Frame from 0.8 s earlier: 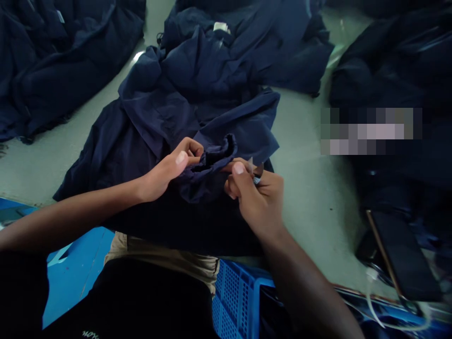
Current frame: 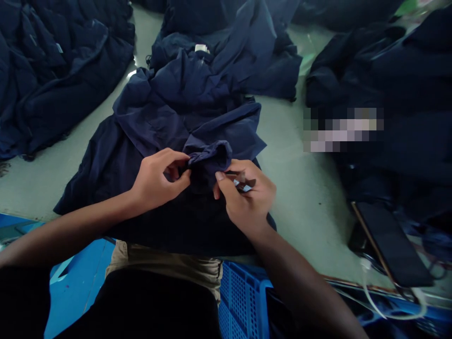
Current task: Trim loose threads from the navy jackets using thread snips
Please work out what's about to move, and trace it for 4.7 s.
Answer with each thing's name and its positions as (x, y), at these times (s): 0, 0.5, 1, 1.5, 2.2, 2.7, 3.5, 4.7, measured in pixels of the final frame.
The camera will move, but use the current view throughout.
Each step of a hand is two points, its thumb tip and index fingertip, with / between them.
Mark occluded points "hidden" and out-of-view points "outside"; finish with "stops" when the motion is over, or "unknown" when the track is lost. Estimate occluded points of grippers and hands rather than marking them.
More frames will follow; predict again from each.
metal thread snips: (243, 185) (277, 160) (236, 191) (263, 171) (243, 166) (251, 166) (253, 169) (234, 174)
left hand: (192, 173)/(193, 161) (179, 151)/(170, 157) (201, 183)/(200, 168) (182, 160)/(184, 157) (191, 165)/(193, 175) (188, 165)/(188, 173) (190, 193)/(180, 182) (187, 204)/(179, 198)
right hand: (218, 173)/(219, 172) (245, 156)/(261, 158) (211, 184)/(215, 184) (222, 175)/(233, 174) (219, 165)/(231, 177) (235, 167)/(237, 180) (221, 193)/(234, 187) (216, 194)/(218, 185)

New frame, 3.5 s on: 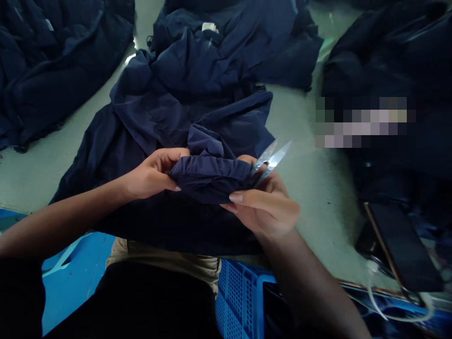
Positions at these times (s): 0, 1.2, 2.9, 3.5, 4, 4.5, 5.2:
metal thread snips: (266, 166) (242, 171) (253, 152) (275, 159) (254, 194) (254, 187) (249, 179)
left hand: (191, 191)/(181, 179) (189, 203)/(180, 196) (185, 163)/(206, 165) (187, 141)/(183, 138) (202, 194)/(197, 184) (199, 197)/(195, 179) (197, 196)/(189, 192)
right hand: (226, 192)/(241, 186) (220, 193)/(223, 183) (236, 153)/(247, 171) (233, 164)/(235, 146) (218, 180)/(221, 166) (213, 179)/(212, 169) (208, 178)/(221, 181)

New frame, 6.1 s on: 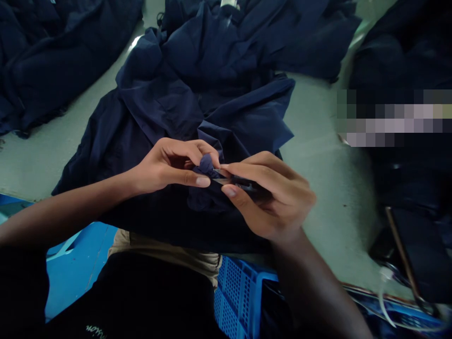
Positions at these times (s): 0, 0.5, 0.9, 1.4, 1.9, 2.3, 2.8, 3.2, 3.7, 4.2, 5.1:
metal thread snips: (238, 184) (238, 184) (238, 183) (238, 182) (254, 170) (254, 168) (244, 182) (273, 163) (266, 154) (293, 159) (244, 175)
left hand: (208, 187)/(206, 179) (208, 186)/(206, 179) (209, 187)/(207, 180) (208, 186)/(206, 180) (208, 177)/(203, 175) (206, 164)/(201, 162) (213, 140)/(190, 147) (216, 161)/(211, 159) (215, 148)/(196, 172) (196, 120)/(184, 143) (197, 157)/(196, 146)
right hand: (220, 185)/(219, 169) (221, 185)/(221, 172) (221, 184)/(219, 173) (223, 182)/(222, 174) (253, 164)/(237, 162) (242, 175)/(232, 169) (213, 180)/(220, 172) (243, 158)/(246, 170) (243, 152)/(247, 165) (269, 151)/(261, 162) (228, 170)/(237, 181)

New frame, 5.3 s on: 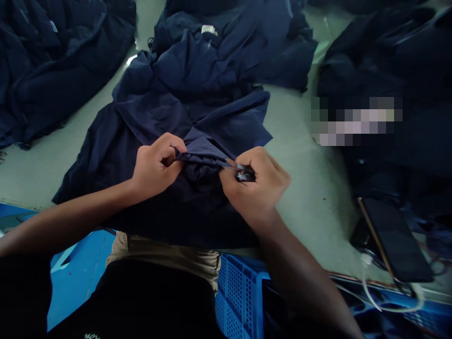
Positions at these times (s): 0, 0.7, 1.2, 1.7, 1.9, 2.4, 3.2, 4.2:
navy jacket: (177, 127) (181, 126) (182, 128) (184, 137) (192, 136) (193, 134) (202, 126) (204, 123)
metal thread snips: (243, 172) (233, 173) (212, 190) (220, 166) (273, 165) (217, 174) (257, 153) (261, 163)
left hand: (182, 157)/(183, 152) (186, 154)/(183, 143) (174, 153)/(178, 136) (185, 169)/(184, 160) (185, 176)/(180, 159) (203, 188)/(199, 175) (215, 137)/(200, 156) (209, 174)/(214, 172)
right hand: (231, 163)/(237, 177) (216, 164)/(236, 181) (206, 173)/(216, 178) (230, 167)/(216, 149) (277, 169)/(270, 151) (220, 177)/(211, 165) (228, 149)/(232, 163) (232, 174)/(231, 179)

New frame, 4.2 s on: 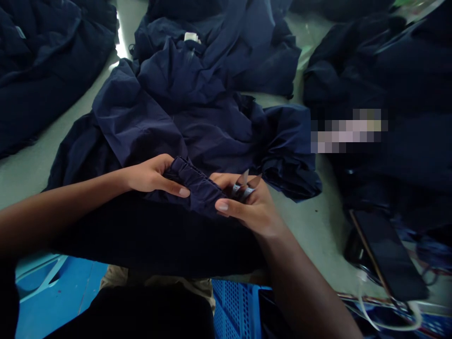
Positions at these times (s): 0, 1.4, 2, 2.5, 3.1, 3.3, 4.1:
metal thread snips: (244, 189) (244, 192) (222, 199) (220, 192) (220, 190) (221, 189) (229, 179)
left hand: (191, 198)/(197, 195) (188, 213)/(193, 202) (194, 230)/(182, 212) (189, 225)/(189, 212) (188, 224)/(190, 212) (189, 224)/(191, 211) (199, 195)/(195, 180)
right hand: (213, 202)/(214, 204) (211, 196)/(224, 213) (189, 206)/(212, 216) (191, 201)/(212, 215) (195, 195)/(209, 213) (197, 191)/(207, 210) (210, 179)/(212, 177)

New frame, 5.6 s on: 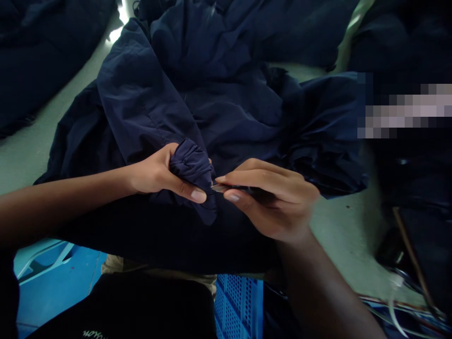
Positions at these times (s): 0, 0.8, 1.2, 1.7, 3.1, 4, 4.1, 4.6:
left hand: (209, 207)/(197, 192) (210, 207)/(202, 189) (209, 206)/(202, 190) (205, 211)/(203, 190) (203, 217)/(205, 191) (204, 213)/(202, 193) (205, 215)/(202, 192) (199, 220)/(202, 192)

